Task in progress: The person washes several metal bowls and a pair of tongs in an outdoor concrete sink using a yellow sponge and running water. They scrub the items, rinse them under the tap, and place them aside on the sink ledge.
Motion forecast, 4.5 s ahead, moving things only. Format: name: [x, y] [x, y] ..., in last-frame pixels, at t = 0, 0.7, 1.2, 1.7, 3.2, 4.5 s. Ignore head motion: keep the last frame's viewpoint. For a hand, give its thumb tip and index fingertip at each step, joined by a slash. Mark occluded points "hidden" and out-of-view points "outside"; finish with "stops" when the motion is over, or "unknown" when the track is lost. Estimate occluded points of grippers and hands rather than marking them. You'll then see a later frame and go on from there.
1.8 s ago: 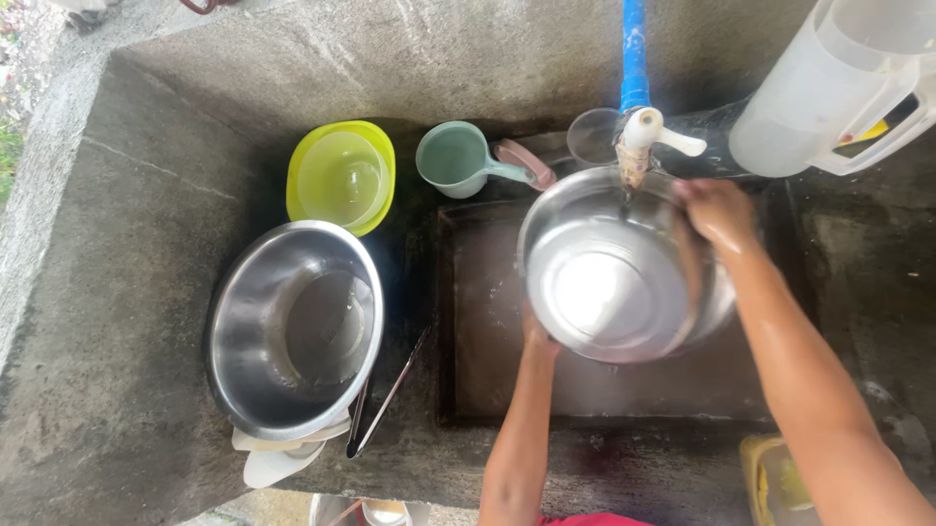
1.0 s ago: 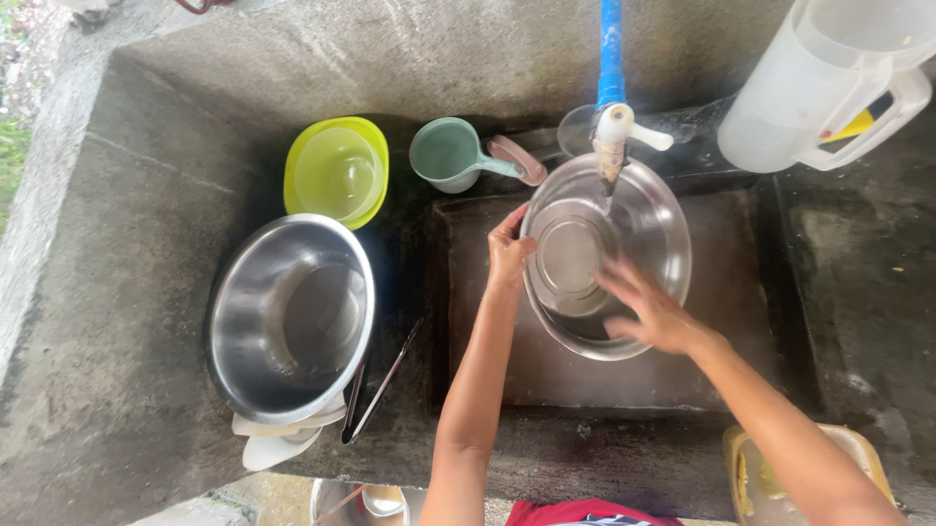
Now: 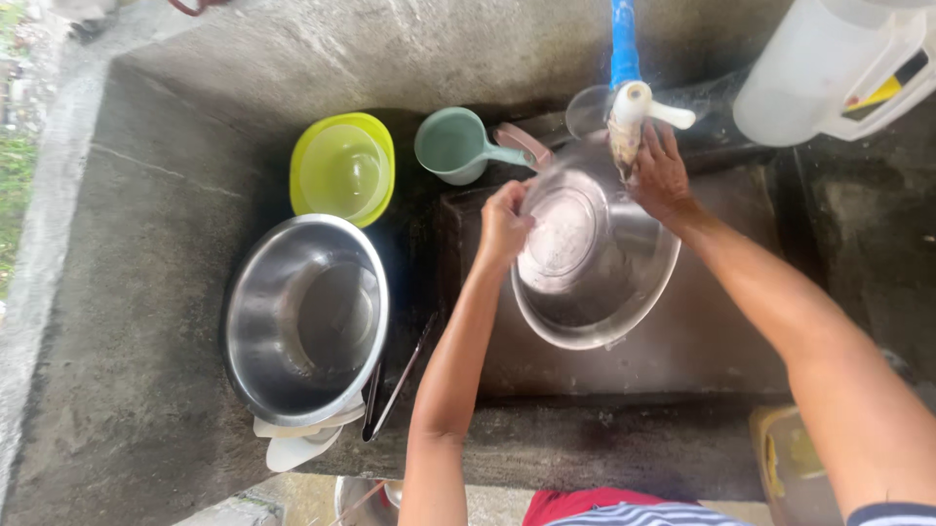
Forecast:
medium stainless steel bowl: [595, 245] [595, 254] [650, 232] [660, 245] [563, 238] [544, 236]
left hand: [528, 216]/[520, 209] [499, 241]/[487, 235] [629, 290]/[630, 245] [559, 215]/[558, 202] [478, 260]/[465, 258] [466, 274]/[453, 274]
right hand: [618, 169]/[602, 143] [665, 236]/[692, 184] [727, 203]/[730, 169] [747, 197]/[758, 181] [567, 152]/[565, 133] [530, 165]/[514, 132]

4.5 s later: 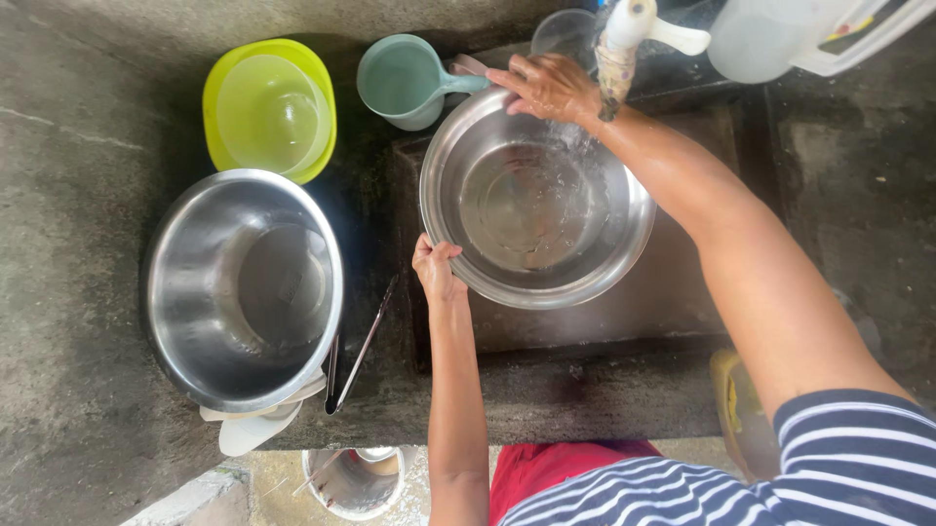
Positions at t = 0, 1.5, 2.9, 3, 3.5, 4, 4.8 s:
medium stainless steel bowl: [537, 197] [568, 202] [635, 219] [649, 210] [664, 154] [550, 205] [679, 207]
white plastic tap handle: [670, 31] [670, 31] [670, 31] [670, 31] [670, 31] [670, 31] [609, 157]
left hand: [454, 249]/[439, 252] [485, 239]/[477, 233] [538, 239]/[549, 229] [531, 229]/[538, 220] [550, 120]/[547, 110] [443, 228]/[468, 214] [590, 173]/[587, 155]
right hand: [513, 114]/[492, 75] [643, 215]/[673, 162] [745, 174]/[743, 168] [774, 171]/[777, 152] [769, 141]/[762, 134] [630, 113]/[624, 119] [675, 206]/[647, 193]

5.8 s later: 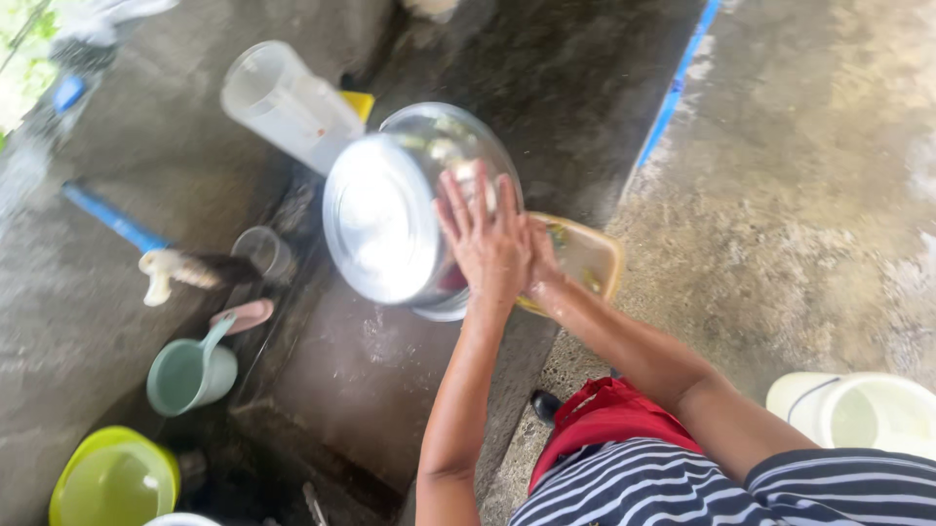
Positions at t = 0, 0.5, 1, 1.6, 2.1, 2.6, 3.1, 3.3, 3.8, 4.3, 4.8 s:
medium stainless steel bowl: [420, 209] [916, 49] outside outside outside outside outside outside hidden hidden hidden
left hand: [525, 215]/[502, 176] [919, 167]/outside outside outside outside outside outside outside [741, 131]/[702, 131] [660, 262]/[620, 275] [407, 410]/[392, 445]
right hand: [479, 235]/[482, 219] outside/[928, 109] outside outside outside outside outside outside [707, 134]/[698, 135] [624, 246]/[617, 249] [518, 322]/[509, 324]

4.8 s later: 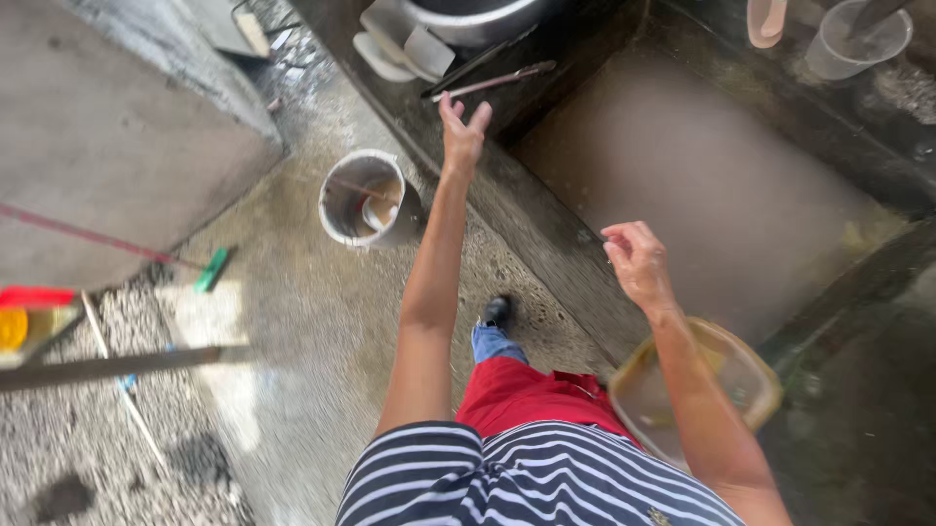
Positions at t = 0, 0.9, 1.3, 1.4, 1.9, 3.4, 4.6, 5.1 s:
large stainless steel basin: [471, 15] outside [696, 119] [645, 161] [593, 237] [584, 242] [593, 235] [650, 252]
yellow sponge: [771, 345] [771, 345] [771, 345] [771, 345] [771, 345] [742, 351] [789, 319] [581, 263]
left hand: [488, 107]/[443, 92] [528, 60]/[530, 42] [586, 134]/[597, 112] [545, 156]/[546, 129] [494, 213]/[494, 196] [618, 347]/[647, 300] [610, 296]/[632, 252] [552, 183]/[562, 132]
right hand: [610, 244]/[608, 233] [651, 153]/[686, 164] [711, 202]/[745, 206] [720, 234]/[751, 232] [656, 303]/[676, 302] [700, 337]/[705, 329] [729, 299]/[735, 281] [593, 281]/[589, 265]

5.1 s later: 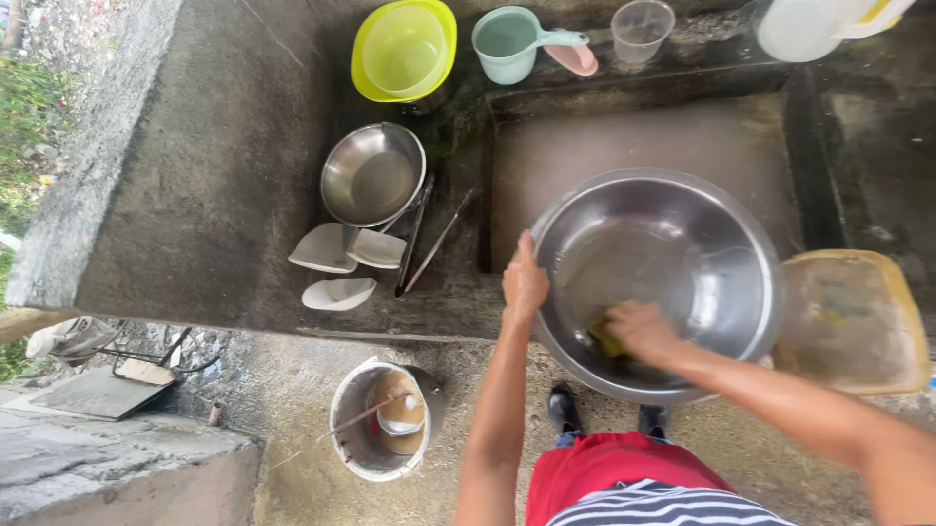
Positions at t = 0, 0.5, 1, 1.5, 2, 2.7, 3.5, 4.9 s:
large stainless steel basin: [654, 285] [665, 293] [674, 290] [673, 287] [679, 299] [657, 315] [640, 266] [621, 276]
yellow sponge: [610, 333] [670, 285] [679, 268] [685, 244] [616, 240] [589, 248] [580, 296] [648, 324]
left hand: [539, 271]/[522, 230] [551, 287]/[536, 243] [556, 291]/[541, 243] [554, 290]/[540, 243] [560, 290]/[547, 244] [549, 273]/[541, 251] [521, 255]/[523, 238] [511, 278]/[499, 258]
right hand: [621, 323]/[608, 312] [659, 302]/[662, 298] [671, 287]/[668, 262] [667, 263]/[667, 242] [579, 245]/[569, 231] [566, 234]/[562, 232] [543, 316]/[543, 289] [602, 327]/[606, 314]

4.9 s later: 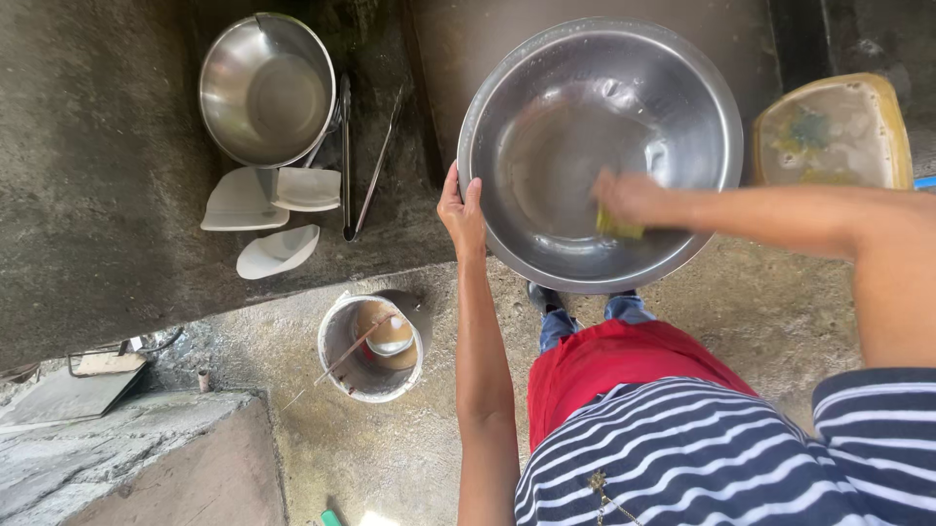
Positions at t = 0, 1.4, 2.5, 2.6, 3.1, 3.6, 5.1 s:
large stainless steel basin: [600, 156] [599, 144] [603, 92] [601, 71] [593, 169] [588, 148] [471, 94]
yellow sponge: [617, 219] [540, 196] [562, 56] [564, 41] [669, 109] [674, 29] [602, 117]
left hand: [477, 185]/[460, 164] [497, 105]/[469, 73] [471, 62]/[483, 71] [463, 61]/[479, 71] [465, 150]/[476, 159] [453, 138]/[462, 139] [393, 188]/[413, 174]
right hand: [591, 215]/[595, 199] [548, 232]/[518, 200] [538, 22]/[538, 24] [504, 61]/[505, 56] [645, 105]/[641, 96] [652, 26]/[662, 17] [612, 104]/[603, 82]

